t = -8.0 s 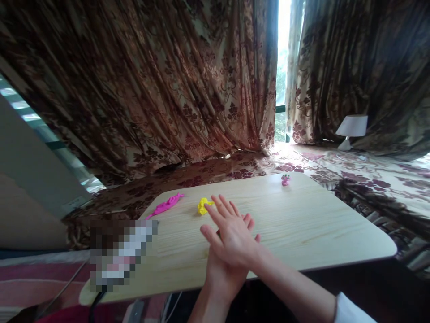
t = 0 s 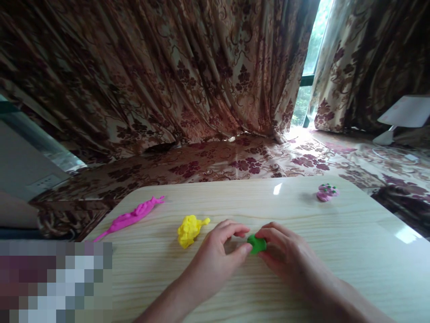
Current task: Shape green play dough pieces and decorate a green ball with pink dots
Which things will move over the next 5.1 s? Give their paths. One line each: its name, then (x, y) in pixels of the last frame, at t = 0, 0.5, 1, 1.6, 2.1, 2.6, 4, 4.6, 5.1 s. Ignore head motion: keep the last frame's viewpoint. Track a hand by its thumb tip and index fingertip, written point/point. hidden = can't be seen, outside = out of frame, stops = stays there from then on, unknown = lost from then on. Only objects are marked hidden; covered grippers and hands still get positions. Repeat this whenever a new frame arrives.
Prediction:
large green play dough piece: (257, 243) hidden hidden (267, 285) (250, 283) (234, 280) (230, 256) (231, 242) (262, 242)
left hand: (249, 248)/(253, 237) (226, 236)/(231, 238) (199, 221)/(209, 212) (195, 220)/(208, 212) (195, 221)/(208, 212) (200, 224)/(212, 213) (202, 224)/(213, 213) (208, 224)/(217, 213) (250, 233)/(256, 221)
right hand: (265, 254)/(256, 244) (238, 238)/(236, 217) (233, 264)/(231, 229) outside/(224, 266) outside/(221, 266) (226, 286)/(223, 240) (222, 269)/(222, 232) (224, 233)/(226, 218) (256, 250)/(246, 233)

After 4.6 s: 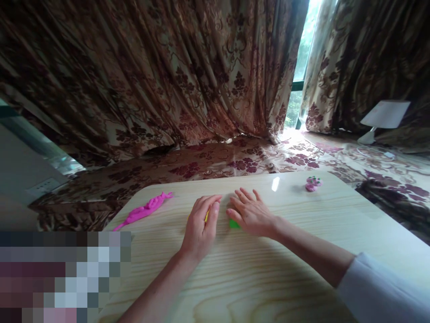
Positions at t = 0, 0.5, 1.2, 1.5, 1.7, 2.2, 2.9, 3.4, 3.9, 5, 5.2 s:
large green play dough piece: (234, 223) (260, 218) (244, 223) (244, 222) (244, 224) (244, 225) (237, 210) (251, 219) (249, 220) (246, 232) (248, 225)
left hand: (217, 207)/(223, 199) (251, 211)/(255, 203) (252, 222)/(257, 222) (255, 222)/(257, 220) (254, 223)/(255, 224) (252, 225)/(251, 224) (235, 206)/(239, 207) (245, 217)/(250, 212) (255, 225)/(261, 214) (252, 219)/(262, 217) (248, 214)/(259, 213)
right hand: (229, 216)/(230, 206) (256, 225)/(247, 213) (256, 229)/(246, 222) (258, 229)/(248, 222) (259, 231)/(251, 230) (258, 228)/(257, 228) (263, 221)/(257, 218) (260, 222)/(251, 215) (261, 219)/(254, 218) (257, 223)/(249, 222) (256, 222)/(249, 218)

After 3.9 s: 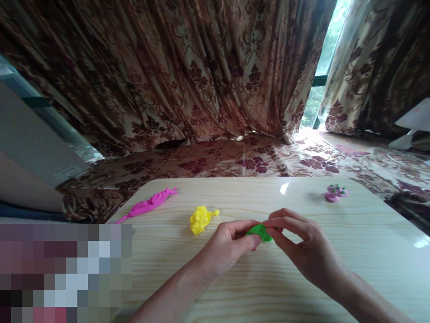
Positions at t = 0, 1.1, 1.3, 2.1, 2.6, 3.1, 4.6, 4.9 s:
large green play dough piece: (257, 232) (252, 247) (253, 240) (261, 250) (232, 266) (293, 223) hidden hidden
small green play dough piece: hidden hidden hidden hidden (270, 237) (270, 237) (245, 229) (246, 229)
left hand: (263, 240)/(272, 226) (260, 232)/(273, 230) (256, 226)/(270, 226) (247, 213)/(269, 204) (229, 206)/(255, 198) (264, 232)/(271, 215) (248, 232)/(256, 226) (249, 231)/(256, 225)
right hand: (271, 233)/(263, 231) (266, 237)/(257, 235) (265, 235)/(257, 230) (258, 234)/(255, 199) (227, 269)/(223, 219) (282, 215)/(278, 210) (271, 232)/(266, 209) (291, 267)/(274, 236)

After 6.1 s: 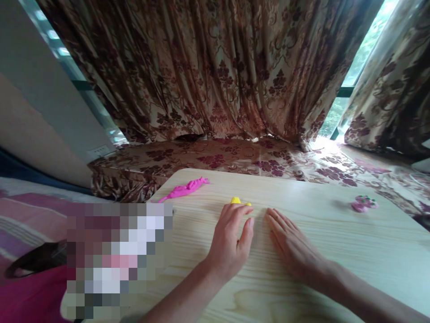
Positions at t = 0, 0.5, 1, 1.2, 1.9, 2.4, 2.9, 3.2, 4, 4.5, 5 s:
large green play dough piece: hidden hidden hidden (408, 313) (408, 313) (377, 281) (353, 257) (341, 245) (341, 236) (341, 232) (350, 234)
small green play dough piece: (280, 235) (280, 244) (283, 241) (288, 241) (307, 240) (269, 216) stops
left hand: (252, 223)/(258, 212) (250, 220)/(256, 209) (251, 221)/(258, 209) (253, 221)/(259, 210) (304, 242)/(312, 236) (270, 218)/(277, 214) (274, 217)/(280, 209) (282, 218)/(287, 210) stops
right hand: (276, 241)/(264, 224) (276, 251)/(268, 225) (280, 248)/(273, 223) (266, 257)/(256, 232) (343, 235)/(328, 224) (329, 253)/(307, 238) (319, 234)/(301, 221) (327, 267)/(304, 239) (324, 230)/(313, 211) (327, 234)/(315, 213) (337, 238)/(321, 219)

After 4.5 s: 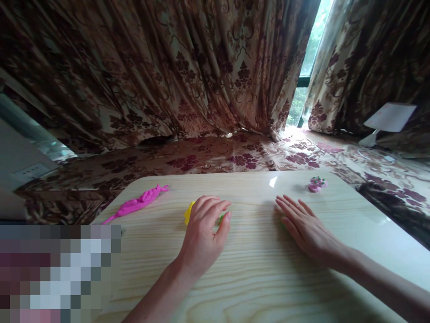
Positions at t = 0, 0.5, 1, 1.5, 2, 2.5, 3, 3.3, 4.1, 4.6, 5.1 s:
large green play dough piece: (282, 223) (291, 224) (288, 228) (293, 231) (299, 240) (308, 245) (317, 250) (322, 253) hidden hidden (305, 239)
left hand: (228, 216)/(235, 206) (231, 217)/(237, 207) (231, 217)/(237, 207) (231, 216)/(237, 207) (229, 216)/(237, 204) (158, 276)/(165, 249) unknown
right hand: (283, 223)/(273, 204) (291, 225)/(279, 208) (289, 233)/(275, 212) (292, 234)/(279, 214) (289, 238)/(275, 216) (286, 249)/(274, 227) (283, 250)/(271, 227) (300, 241)/(292, 221) (279, 228)/(277, 208) (290, 230)/(285, 214) (287, 216)/(285, 206)

